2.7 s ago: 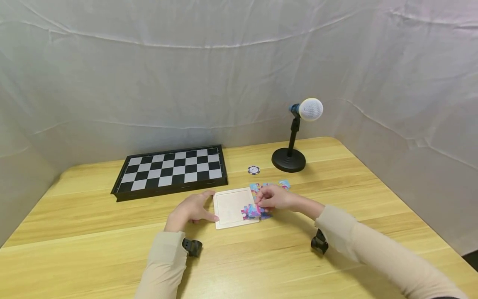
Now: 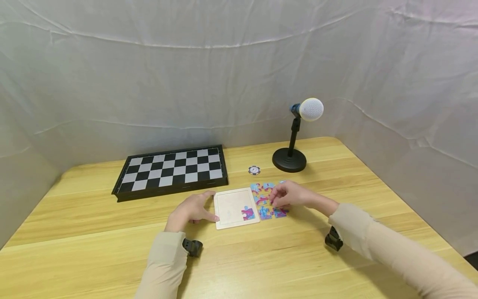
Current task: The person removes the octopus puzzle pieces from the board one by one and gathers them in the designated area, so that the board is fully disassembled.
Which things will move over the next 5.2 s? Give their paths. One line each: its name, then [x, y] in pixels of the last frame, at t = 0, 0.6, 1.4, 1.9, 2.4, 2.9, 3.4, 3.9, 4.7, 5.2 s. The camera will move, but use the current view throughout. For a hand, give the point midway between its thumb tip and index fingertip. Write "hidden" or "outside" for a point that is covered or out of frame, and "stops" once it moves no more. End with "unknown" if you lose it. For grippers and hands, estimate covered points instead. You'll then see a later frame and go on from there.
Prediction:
magenta and blue corner puzzle piece: [248, 214] [248, 214] [248, 214] [248, 214] [248, 213] [249, 212] [256, 206] [271, 202] [294, 204] [295, 210]
right hand: [274, 203] [259, 206] [250, 212] [252, 213] [251, 209] [252, 205] [257, 198] [273, 194] [295, 197] [296, 203]

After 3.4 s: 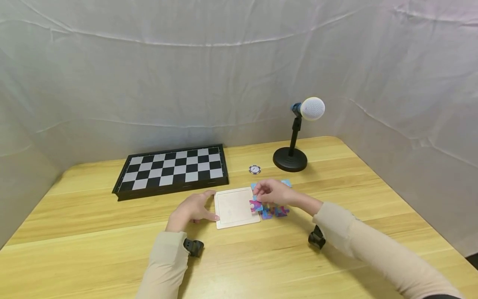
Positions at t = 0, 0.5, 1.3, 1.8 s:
magenta and blue corner puzzle piece: [256, 206] [272, 202] [295, 204] [296, 210]
right hand: [258, 198] [273, 194] [296, 197] [296, 202]

